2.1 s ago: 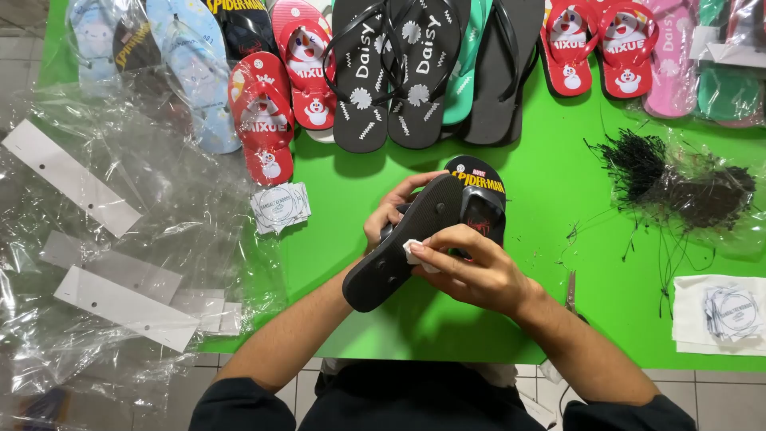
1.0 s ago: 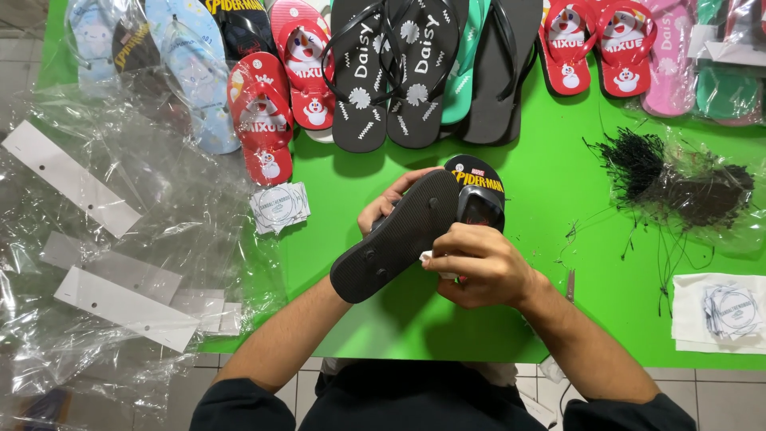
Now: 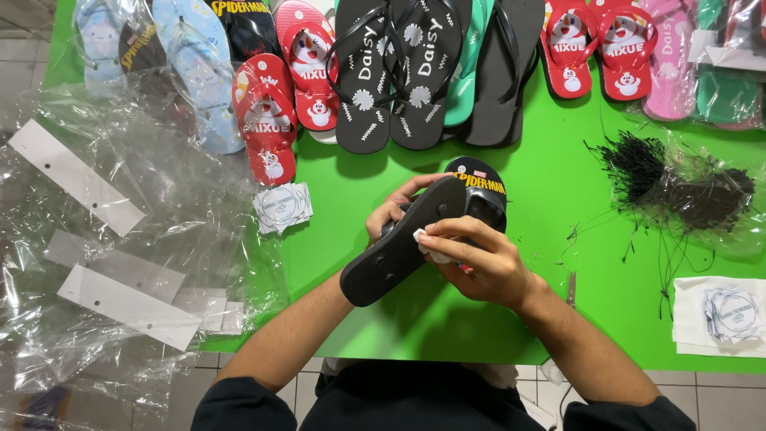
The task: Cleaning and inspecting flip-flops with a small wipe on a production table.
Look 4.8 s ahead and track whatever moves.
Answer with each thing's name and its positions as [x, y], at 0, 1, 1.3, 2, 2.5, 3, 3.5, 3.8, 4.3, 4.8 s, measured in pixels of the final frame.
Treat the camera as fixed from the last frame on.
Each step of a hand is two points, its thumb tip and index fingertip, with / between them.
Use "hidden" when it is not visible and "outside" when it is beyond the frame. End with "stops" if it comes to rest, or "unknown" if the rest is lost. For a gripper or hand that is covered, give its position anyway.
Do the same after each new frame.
small white wipe: [425, 242] [427, 234] [438, 242] [439, 245] [429, 228] [438, 248] [412, 251] [427, 255] [404, 255] [411, 253]
left hand: [403, 212]/[445, 173] [397, 206]/[441, 164] [389, 205]/[431, 162] [391, 209]/[432, 168] [409, 220]/[453, 180] [390, 207]/[438, 164] [400, 208]/[440, 169] [400, 207]/[442, 167] [411, 214]/[452, 176] [408, 209]/[450, 172]
right hand: [433, 246]/[421, 244] [433, 242]/[422, 239] [449, 249]/[439, 253] [449, 250]/[440, 255] [433, 232]/[425, 233] [449, 253]/[441, 259] [421, 259]/[413, 264] [436, 265]/[432, 271] [414, 263]/[403, 264] [426, 261]/[412, 263]

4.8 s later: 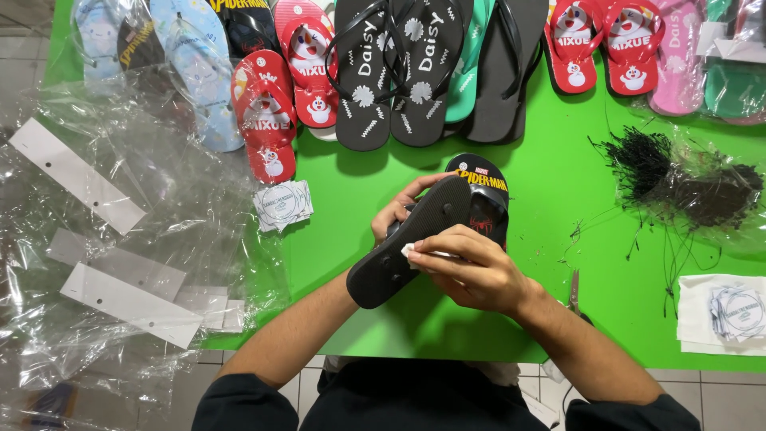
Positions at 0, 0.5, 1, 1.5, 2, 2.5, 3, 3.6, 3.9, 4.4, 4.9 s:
black Spider-Man flip-flop: [409, 241] [400, 233] [408, 240] [393, 232] [390, 229] [394, 233] [401, 240] [394, 233] [386, 227] [394, 234] [398, 236]
small white wipe: [410, 251] [415, 272] [410, 252] [445, 249] [445, 221] [428, 226] [424, 232] [445, 218] [434, 223] [422, 226] [433, 242]
left hand: [407, 207]/[451, 169] [393, 200]/[433, 161] [402, 217]/[440, 172] [384, 209]/[427, 167] [382, 203]/[429, 159] [390, 204]/[438, 161] [399, 210]/[447, 168] [388, 207]/[435, 160] [384, 204]/[430, 159] [389, 207]/[437, 161] [392, 205]/[438, 162]
right hand: [425, 259]/[411, 262] [420, 273]/[418, 283] [424, 258]/[410, 258] [455, 255]/[442, 260] [447, 228]/[443, 230] [425, 236]/[425, 232] [431, 239]/[424, 241] [448, 221]/[440, 223] [439, 228]/[431, 229] [428, 236]/[422, 234] [443, 246]/[430, 256]

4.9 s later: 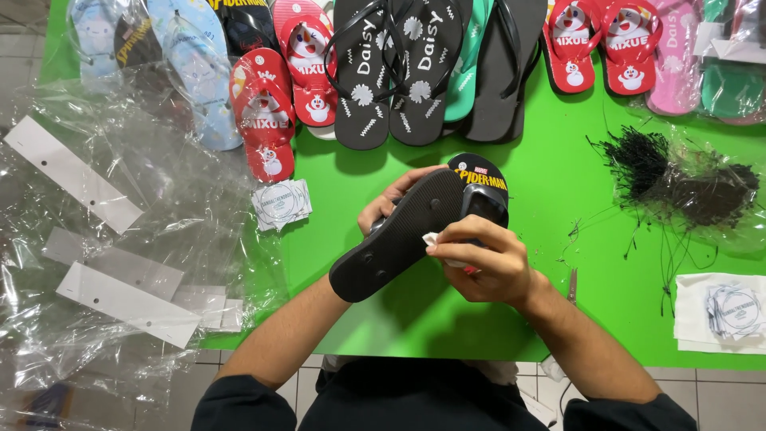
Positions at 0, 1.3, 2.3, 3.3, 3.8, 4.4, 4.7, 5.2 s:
black Spider-Man flip-flop: [397, 235] [399, 216] [431, 200] [437, 197] [404, 179] [375, 181] [368, 185] [364, 189]
small white wipe: [432, 241] [459, 205] [467, 196] [447, 216] [466, 193] [418, 218] [410, 230] [426, 212]
left hand: [391, 204]/[437, 161] [384, 203]/[408, 153] [416, 192]/[443, 170] [436, 212]/[460, 171] [425, 215]/[430, 146] [382, 193]/[406, 150] [361, 193]/[397, 164] [356, 197]/[404, 171]
right hand: [443, 245]/[429, 255] [468, 209]/[460, 204] [464, 198]/[469, 188] [448, 221]/[448, 216] [472, 190]/[467, 186] [419, 230]/[417, 214] [416, 241]/[412, 236] [433, 220]/[424, 216]

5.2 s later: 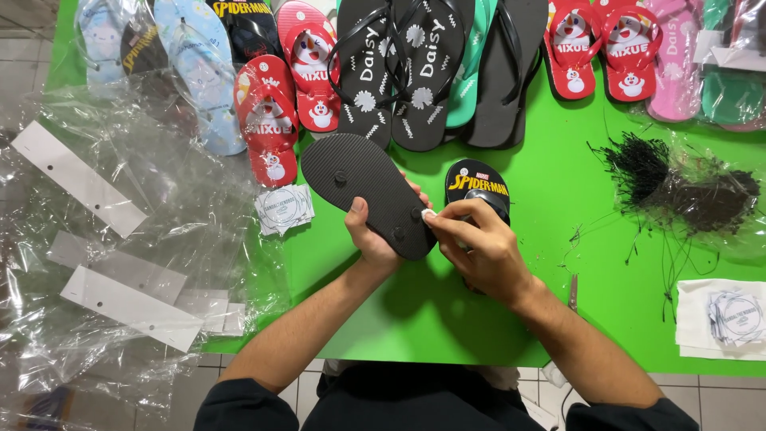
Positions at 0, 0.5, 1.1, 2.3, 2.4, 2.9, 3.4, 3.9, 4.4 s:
small white wipe: [429, 217] [400, 261] [423, 226] [434, 215] [439, 209] [419, 230] stops
left hand: [359, 201]/[407, 176] [352, 200]/[394, 172] [355, 201]/[404, 173] [371, 208]/[417, 181] [371, 206]/[416, 179] [378, 216]/[414, 183] [364, 209]/[398, 172] stops
right hand: [436, 224]/[427, 220] [417, 264]/[406, 271] [431, 231]/[422, 228] [442, 219]/[433, 214] [449, 215]/[439, 209] [426, 237]/[419, 232] [422, 243]/[418, 232] [435, 237]/[425, 235] [430, 238]/[421, 239]

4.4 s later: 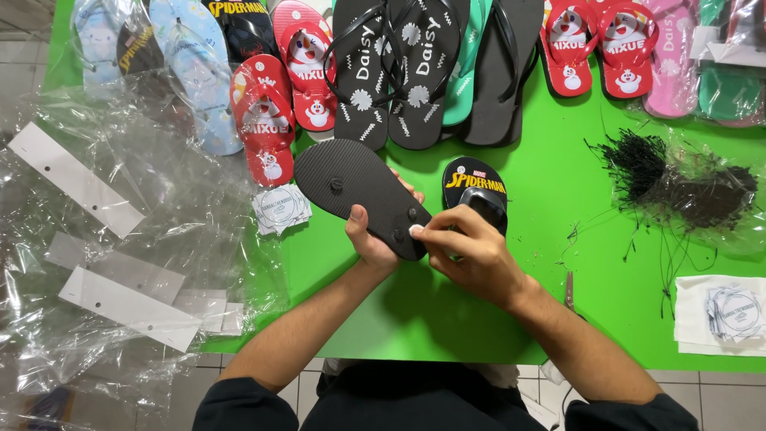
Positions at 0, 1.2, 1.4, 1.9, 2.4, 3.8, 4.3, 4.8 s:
black Spider-Man flip-flop: [361, 198] [360, 196] [361, 195] [362, 193] [364, 195] [369, 196] [369, 194] [378, 196]
small white wipe: [416, 231] [404, 247] [425, 215] [429, 209] [421, 218] [412, 242] [409, 242] [439, 208]
left hand: [357, 208]/[395, 173] [349, 205]/[389, 169] [352, 203]/[394, 170] [349, 200]/[395, 170] [352, 201]/[399, 169] [355, 203]/[404, 173] [353, 201]/[401, 172] [366, 204]/[413, 177]
right hand: [427, 237]/[418, 237] [416, 250]/[407, 254] [433, 223]/[426, 220] [438, 217]/[431, 213] [431, 225]/[422, 223] [422, 244]/[413, 248] [422, 244]/[412, 249] [444, 215]/[438, 213]

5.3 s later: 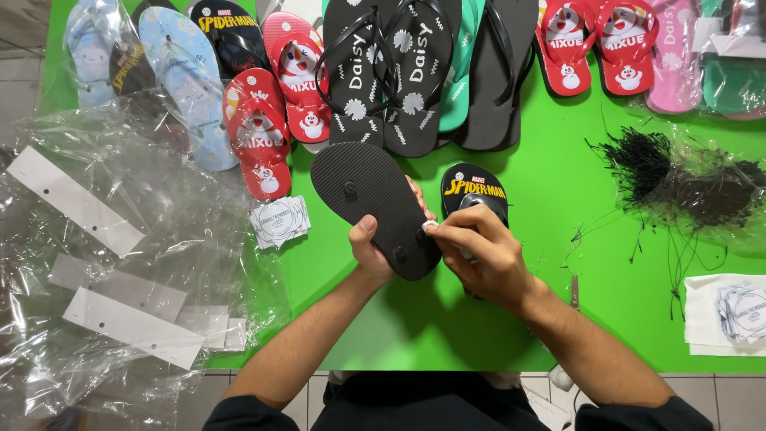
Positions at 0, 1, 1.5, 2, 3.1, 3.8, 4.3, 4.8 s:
black Spider-Man flip-flop: [376, 208] [391, 209] [393, 212] [373, 208] [419, 203] [427, 199] [424, 191] [428, 184]
small white wipe: [430, 226] [415, 256] [432, 226] [417, 240] [443, 234] [446, 210] [453, 212] [432, 212]
left hand: [368, 219]/[414, 188] [398, 224]/[421, 194] [381, 231]/[424, 194] [353, 223]/[407, 188] [412, 207]/[419, 181] [421, 214]/[420, 156] [417, 200]/[403, 156] [419, 206]/[396, 157]
right hand: [439, 231]/[430, 231] [429, 259]/[417, 261] [441, 232]/[432, 227] [423, 249]/[418, 244] [444, 236]/[442, 223] [455, 216]/[445, 204] [455, 214]/[451, 202] [441, 222]/[434, 210]

